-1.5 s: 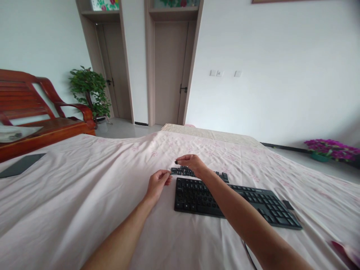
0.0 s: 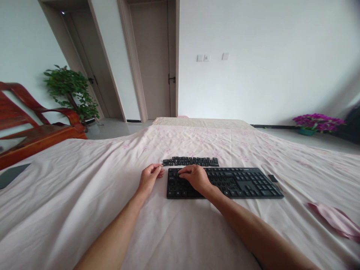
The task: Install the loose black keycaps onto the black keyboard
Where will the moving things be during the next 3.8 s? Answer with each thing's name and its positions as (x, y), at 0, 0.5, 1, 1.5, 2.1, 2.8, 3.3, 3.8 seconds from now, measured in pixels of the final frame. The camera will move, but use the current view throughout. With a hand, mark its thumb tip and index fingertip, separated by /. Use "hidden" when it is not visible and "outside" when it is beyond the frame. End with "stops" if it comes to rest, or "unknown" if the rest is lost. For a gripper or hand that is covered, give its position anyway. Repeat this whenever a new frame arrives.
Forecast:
small black keycap: (174, 158) (174, 158) (174, 158) (174, 158) (174, 158) (173, 157) (172, 157) (183, 173)
right hand: (181, 175)/(179, 173) (178, 178)/(175, 179) (176, 178)/(176, 182) (177, 177)/(177, 182) (185, 173)/(176, 175) (176, 155)/(175, 156) (173, 156)/(173, 157) (183, 173)/(181, 172)

